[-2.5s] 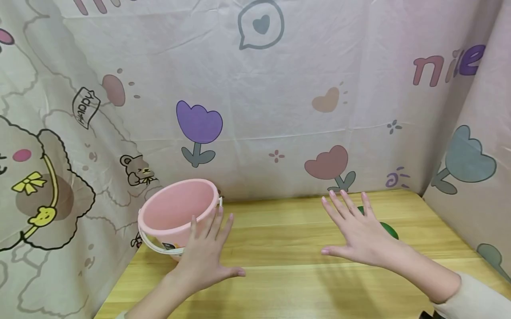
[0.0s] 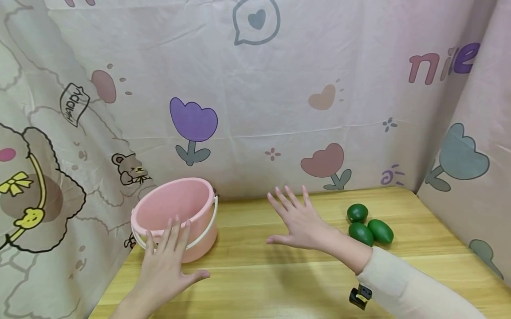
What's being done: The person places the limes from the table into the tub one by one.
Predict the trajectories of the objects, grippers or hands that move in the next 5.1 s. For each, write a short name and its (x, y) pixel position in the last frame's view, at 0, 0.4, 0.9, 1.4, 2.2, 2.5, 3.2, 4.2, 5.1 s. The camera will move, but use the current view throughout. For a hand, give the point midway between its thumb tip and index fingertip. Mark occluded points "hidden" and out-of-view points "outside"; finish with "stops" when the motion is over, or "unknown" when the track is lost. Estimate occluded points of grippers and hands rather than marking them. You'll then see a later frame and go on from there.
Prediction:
left hand: (193, 250) (186, 251) (178, 251) (172, 250) (160, 250) (156, 248) (144, 247) (139, 242) (138, 238)

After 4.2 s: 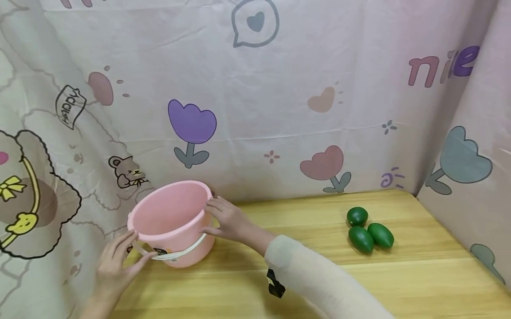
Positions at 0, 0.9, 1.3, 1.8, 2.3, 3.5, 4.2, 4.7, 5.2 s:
pink plastic bucket with white handle: (172, 223) (173, 222) (175, 223) (178, 223) (182, 225) (189, 226) (193, 227) (198, 227) (202, 227)
left hand: (136, 247) (135, 243) (138, 244) (141, 245) (144, 247) (151, 249) (156, 250) (161, 250) (166, 250)
right hand: (196, 222) (193, 222) (195, 222) (199, 224) (203, 226) (210, 231) (214, 231) (219, 231) (223, 231)

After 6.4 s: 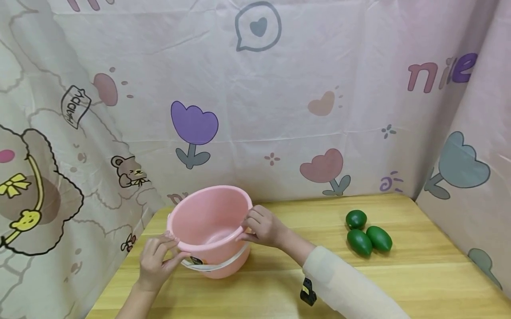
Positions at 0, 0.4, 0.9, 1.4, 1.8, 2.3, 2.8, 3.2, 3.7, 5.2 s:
pink plastic bucket with white handle: (210, 229) (214, 230) (219, 229) (223, 230) (229, 231) (234, 232) (238, 234) (242, 235) (247, 237) (254, 239)
left hand: (175, 251) (179, 252) (185, 251) (190, 252) (195, 253) (200, 255) (206, 257) (210, 260) (216, 263) (217, 256)
right hand: (233, 235) (238, 235) (243, 236) (248, 238) (254, 239) (260, 240) (266, 242) (271, 244) (277, 246) (285, 249)

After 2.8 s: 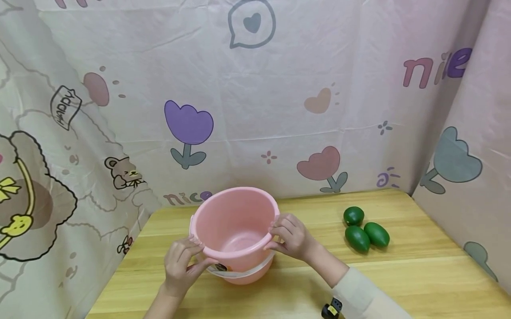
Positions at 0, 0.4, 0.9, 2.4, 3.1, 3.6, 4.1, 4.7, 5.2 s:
pink plastic bucket with white handle: (236, 234) (240, 235) (244, 237) (252, 239) (252, 240) (256, 241) (262, 241) (271, 243) (278, 243)
left hand: (203, 258) (208, 261) (214, 264) (214, 257) (212, 256) (218, 262) (228, 266) (236, 267) (241, 268)
right hand: (263, 242) (269, 244) (275, 245) (283, 248) (285, 248) (293, 247) (302, 247) (310, 248) (318, 252)

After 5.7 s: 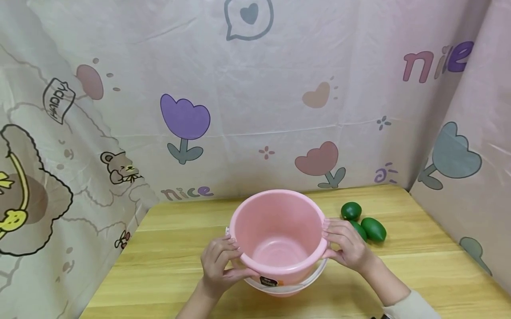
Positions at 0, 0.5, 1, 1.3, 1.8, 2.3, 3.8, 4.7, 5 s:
pink plastic bucket with white handle: (278, 242) (281, 243) (286, 243) (288, 243) (291, 246) stops
left hand: (243, 270) (246, 271) (252, 271) (255, 271) (256, 276) stops
right hand: (320, 249) (324, 248) (330, 249) (332, 249) (337, 256) (338, 257) (345, 250) (354, 234) (355, 228)

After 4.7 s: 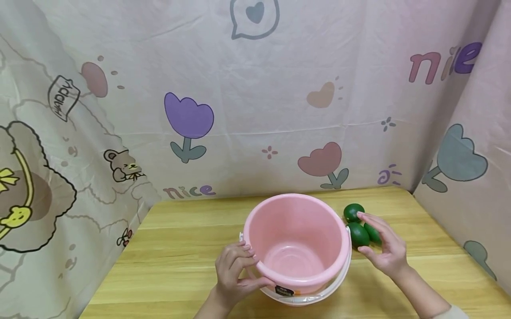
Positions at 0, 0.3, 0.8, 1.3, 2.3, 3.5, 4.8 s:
right hand: (359, 236) (360, 230) (361, 224) (359, 221) (352, 223) (349, 224) (346, 228)

